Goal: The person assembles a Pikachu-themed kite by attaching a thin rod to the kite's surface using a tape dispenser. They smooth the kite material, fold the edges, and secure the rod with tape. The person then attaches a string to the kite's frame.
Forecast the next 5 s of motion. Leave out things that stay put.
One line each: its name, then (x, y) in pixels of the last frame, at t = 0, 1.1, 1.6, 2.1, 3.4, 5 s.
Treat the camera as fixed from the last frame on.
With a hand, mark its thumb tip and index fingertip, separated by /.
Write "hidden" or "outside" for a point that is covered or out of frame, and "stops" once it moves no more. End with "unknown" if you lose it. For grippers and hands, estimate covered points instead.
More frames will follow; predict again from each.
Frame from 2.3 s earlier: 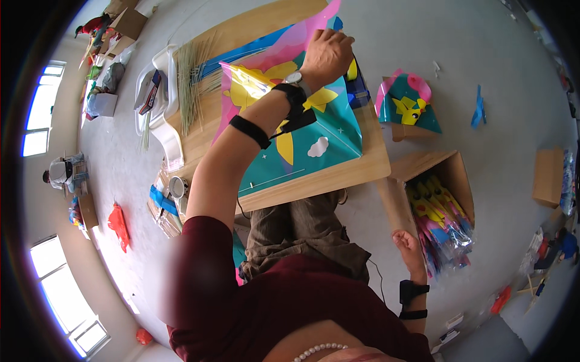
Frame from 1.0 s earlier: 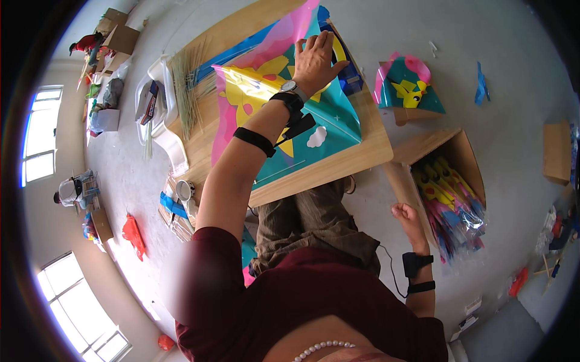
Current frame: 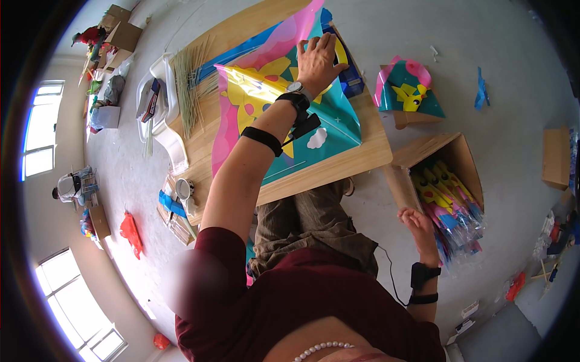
teal and pink Pikachu kite: (277, 107) (278, 106) (279, 107) (278, 106) (280, 109) (294, 109)
long strip of clear tape: hidden hidden hidden hidden (380, 151) (396, 162)
left hand: (346, 65)/(335, 35) (347, 65)/(335, 34) (346, 65)/(336, 35) (344, 62)/(337, 35) (359, 95)/(353, 96) (364, 90)/(361, 84)
right hand: (405, 216)/(402, 217) (427, 220)/(427, 222) (399, 208)/(398, 209) (417, 225)/(419, 226) (394, 198)/(392, 198) (404, 200)/(403, 199)

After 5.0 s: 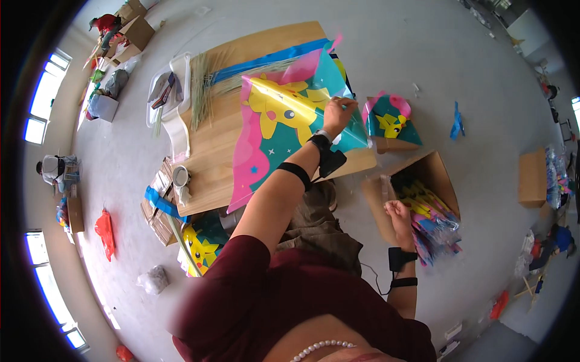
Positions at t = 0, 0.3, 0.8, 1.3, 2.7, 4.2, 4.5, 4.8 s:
teal and pink Pikachu kite: (299, 114) (304, 114) (305, 114) (306, 115) (307, 117) (281, 129) (282, 122) (277, 119)
long strip of clear tape: (381, 167) (383, 172) (388, 138) (376, 78) hidden hidden hidden hidden
left hand: (357, 104)/(355, 101) (355, 105)/(358, 104) (350, 111)/(353, 108) (347, 112)/(349, 107) (263, 156)/(249, 143) (291, 175)/(297, 155) (328, 168)/(328, 147) (320, 161)/(321, 141)
right hand: (387, 204)/(386, 205) (398, 204)/(395, 203) (427, 144)/(421, 143) (407, 46)/(401, 50) (547, 158)/(547, 154) (523, 174)/(522, 165) (519, 177)/(518, 170) (514, 180)/(513, 172)

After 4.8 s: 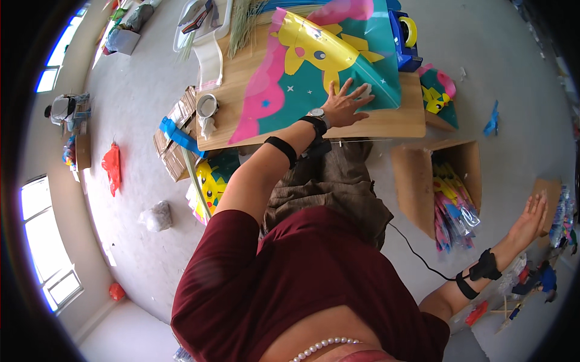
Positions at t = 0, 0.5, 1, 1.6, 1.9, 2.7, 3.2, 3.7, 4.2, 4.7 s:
thin rod with white connector: (341, 141) (340, 143) (300, 130) (277, 124) (290, 125) (294, 126) (295, 118) (289, 126) stops
left hand: (367, 117)/(372, 96) (322, 149)/(322, 145) (283, 134)/(283, 133) (272, 127)/(271, 124) (275, 131)/(275, 128) (279, 132)/(280, 120) (285, 121)/(284, 102) (314, 110)/(305, 87) (345, 100)/(340, 79) (282, 126)/(282, 118)
right hand: (543, 203)/(543, 194) (536, 193)/(535, 185) (530, 187)/(529, 178) (523, 175)/(522, 167) (521, 173)/(520, 166) (519, 169)/(518, 162) (516, 166)/(515, 159) (515, 167)/(513, 160) (517, 174)/(515, 166) (511, 171)/(508, 164)

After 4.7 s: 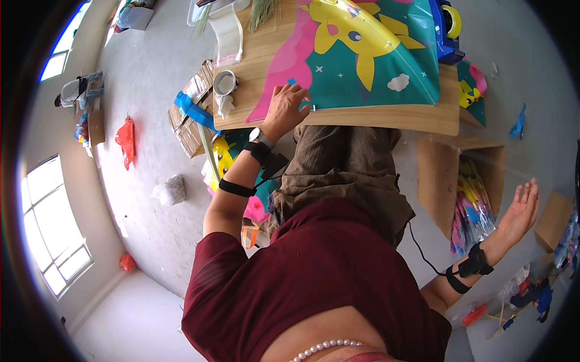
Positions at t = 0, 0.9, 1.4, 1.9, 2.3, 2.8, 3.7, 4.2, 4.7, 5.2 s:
thin rod with white connector: (314, 108) (308, 109) (305, 98) (317, 104) (319, 104) stops
left hand: (307, 108)/(308, 100) (309, 110)/(309, 106) (308, 99)/(307, 97) (310, 107)/(310, 105) (310, 107)/(310, 104) (312, 108)/(312, 106) (312, 109)/(313, 105) (260, 108)/(259, 101) (259, 120)/(257, 112) (258, 118)/(256, 112)

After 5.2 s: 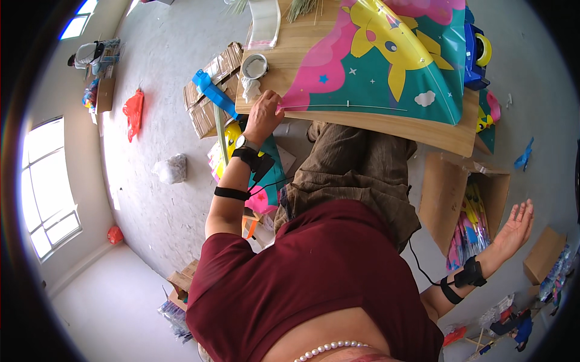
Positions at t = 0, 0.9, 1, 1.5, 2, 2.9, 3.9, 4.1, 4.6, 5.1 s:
long strip of clear tape: hidden (470, 166) (470, 167) (474, 166) (475, 166) (476, 166) (476, 165) (476, 165) (477, 165) (491, 173)
left hand: (281, 108)/(281, 102) (328, 111)/(326, 97) (342, 112)/(340, 95) (347, 110)/(343, 94) (350, 108)/(345, 98) (344, 109)/(341, 99) unknown
right hand: (530, 212)/(530, 202) (530, 210)/(529, 201) (530, 210)/(530, 201) (529, 211)/(529, 201) (529, 209)/(529, 199) (529, 209)/(528, 200) (529, 208)/(529, 200) (528, 208)/(528, 200) (529, 208)/(529, 200) (535, 224)/(534, 212)

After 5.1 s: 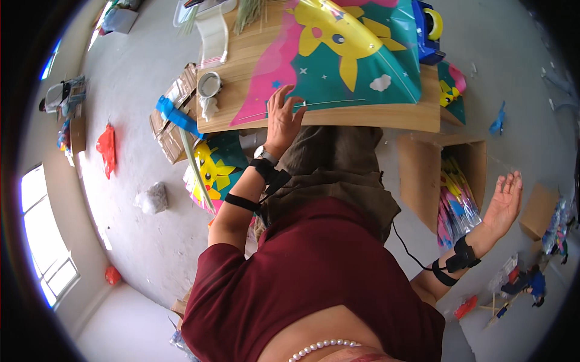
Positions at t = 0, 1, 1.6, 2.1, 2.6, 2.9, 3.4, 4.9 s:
long strip of clear tape: (464, 145) (469, 180) (462, 187) (415, 153) (328, 129) (312, 122) (312, 123) (301, 112)
left hand: (304, 109)/(302, 100) (409, 126)/(414, 136) (392, 90)/(411, 105) (311, 68)/(316, 50) (221, 102)/(225, 98) (203, 115)/(209, 110) (208, 117)/(211, 112) (229, 123)/(230, 123)
right hand: (520, 187)/(517, 176) (546, 249)/(539, 238) (514, 292)/(513, 279) (473, 250)/(477, 248) (420, 149)/(424, 147) (394, 139)/(396, 136) (385, 135)/(387, 131) (378, 106)/(377, 107)

